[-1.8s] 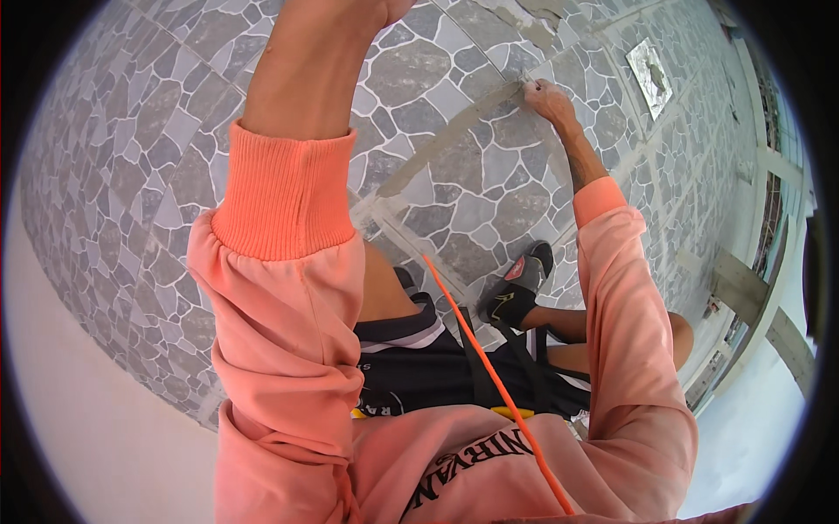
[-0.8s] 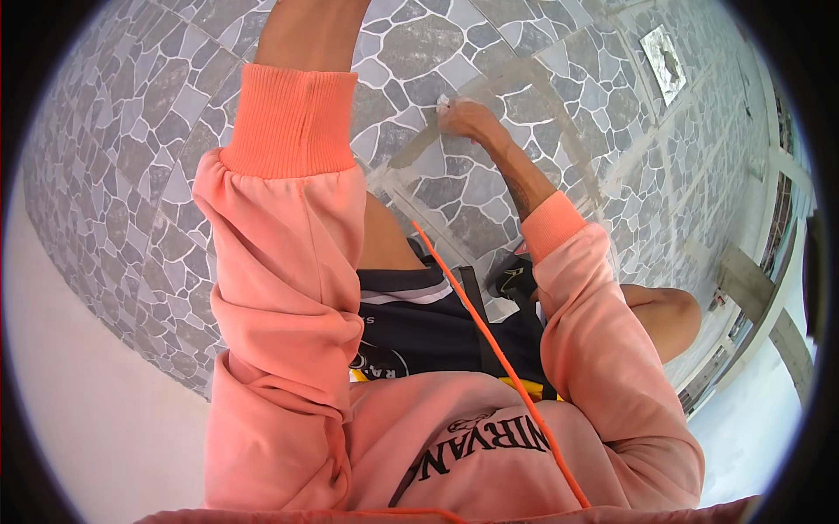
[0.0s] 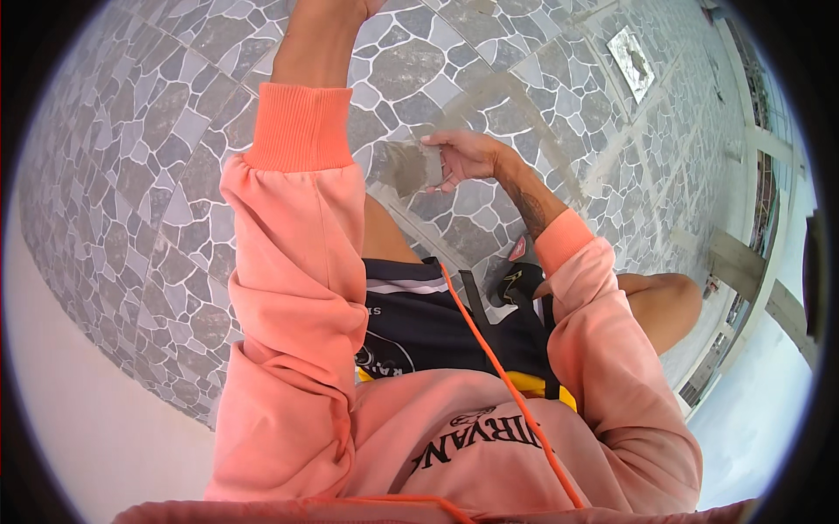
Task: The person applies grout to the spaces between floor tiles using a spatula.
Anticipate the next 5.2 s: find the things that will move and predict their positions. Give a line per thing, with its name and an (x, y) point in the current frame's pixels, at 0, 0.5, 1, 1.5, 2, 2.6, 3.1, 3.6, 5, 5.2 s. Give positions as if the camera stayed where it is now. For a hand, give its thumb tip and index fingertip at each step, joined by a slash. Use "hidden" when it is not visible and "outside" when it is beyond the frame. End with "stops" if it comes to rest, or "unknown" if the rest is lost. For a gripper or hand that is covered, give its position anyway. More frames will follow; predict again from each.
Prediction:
small pink grout spatula: (408, 168) (562, 75) (531, 69) (512, 64) (510, 69) (485, 95) (467, 94) (533, 46) (545, 52) (547, 40)
metal trowel holding grout: hidden outside (374, 70) (417, 87) (445, 56) (440, 68) (435, 70) (429, 71) (452, 72) (455, 71)
left hand: outside outside (358, 38)/(346, 34) (399, 79)/(382, 70) (426, 54)/(402, 44) (415, 63)/(400, 50) (414, 68)/(400, 56) (411, 69)/(395, 57) (439, 64)/(422, 54) (440, 63)/(421, 54)
right hand: (423, 140)/(411, 159) (591, 56)/(569, 72) (540, 73)/(539, 75) (530, 69)/(519, 62) (524, 76)/(514, 71) (495, 105)/(490, 99) (484, 104)/(479, 99) (548, 52)/(537, 44) (565, 60)/(551, 53) (564, 51)/(552, 42)

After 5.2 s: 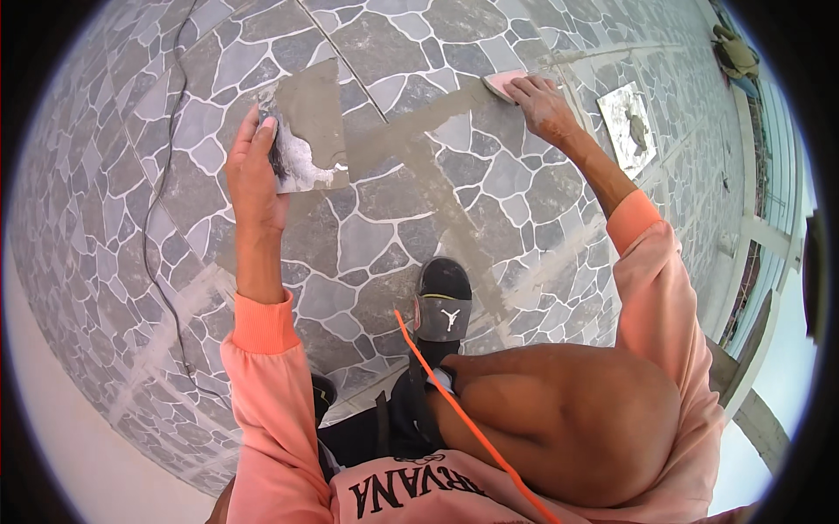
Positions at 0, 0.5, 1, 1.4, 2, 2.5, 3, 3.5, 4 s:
small pink grout spatula: (503, 85) (485, 98) (524, 88) (526, 88) (555, 75) (541, 70) (570, 66) (526, 73) (382, 134)
metal trowel holding grout: (305, 130) (323, 139) (324, 138) (329, 144) (349, 150) (344, 151) (349, 144) (322, 134) (289, 121)
left hand: (268, 121)/(267, 104) (289, 128)/(285, 110) (289, 128)/(286, 111) (295, 131)/(291, 114) (313, 136)/(311, 118) (310, 138)/(307, 122) (315, 131)/(312, 115) (286, 126)/(286, 110) (250, 115)/(250, 100)
right hand: (527, 103)/(511, 88) (515, 106)/(495, 94) (548, 99)/(536, 90) (559, 95)/(538, 79) (574, 90)/(556, 73) (549, 75)/(548, 68) (571, 62)/(570, 62) (525, 74)/(530, 72) (392, 146)/(388, 129)

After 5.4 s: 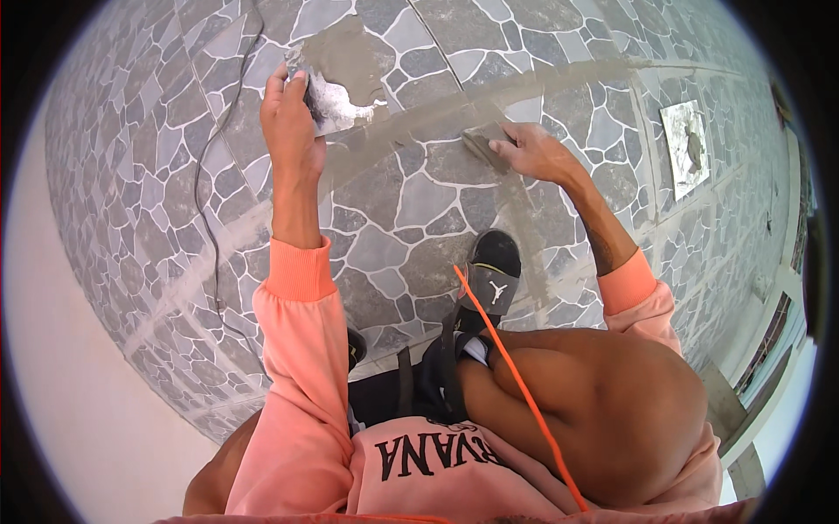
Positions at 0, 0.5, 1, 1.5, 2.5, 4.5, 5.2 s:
small pink grout spatula: (488, 145) (487, 122) (407, 130) (515, 123) (504, 139) (494, 95) (550, 72)
metal trowel holding grout: (341, 79) (328, 89) (329, 94) (329, 99) (350, 91) (442, 83) (425, 73)
left hand: (303, 77)/(302, 61) (291, 87)/(289, 73) unknown
right hand: (499, 142)/(503, 138) (495, 132)/(499, 123) (425, 143)/(417, 134) (529, 127)/(523, 118) (518, 128)/(508, 132) (524, 122)/(499, 89) (577, 91)/(563, 59)

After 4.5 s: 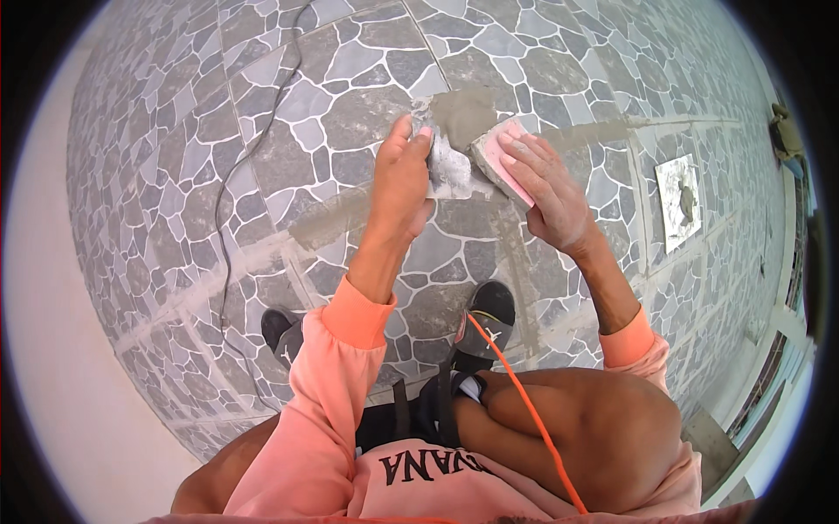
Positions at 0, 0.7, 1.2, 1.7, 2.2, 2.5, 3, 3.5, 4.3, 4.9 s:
small pink grout spatula: (502, 160) (552, 138) (521, 153) (527, 159) (522, 151) (531, 156) (535, 156) (543, 147) stops
metal trowel holding grout: (458, 144) (443, 133) (453, 140) (464, 80) (521, 123) (521, 131) (513, 134) (503, 130) (488, 146) (482, 142)
left hand: (429, 132)/(424, 114) (408, 115)/(401, 98) (419, 124)/(417, 108) (426, 105)/(417, 83) (471, 139)/(510, 118) (467, 150)/(510, 132) (458, 158)/(503, 138) (445, 153)/(488, 137) (457, 123)/(469, 112) (452, 125)/(447, 103)
right hand: (526, 184)/(507, 156) (574, 157)/(564, 126) (554, 172)/(543, 136) (548, 180)/(538, 166) (548, 167)/(541, 159) (541, 167)/(539, 160) (553, 165)/(537, 150) (571, 167)/(548, 146) (555, 182)/(557, 133) (571, 175)/(557, 142)

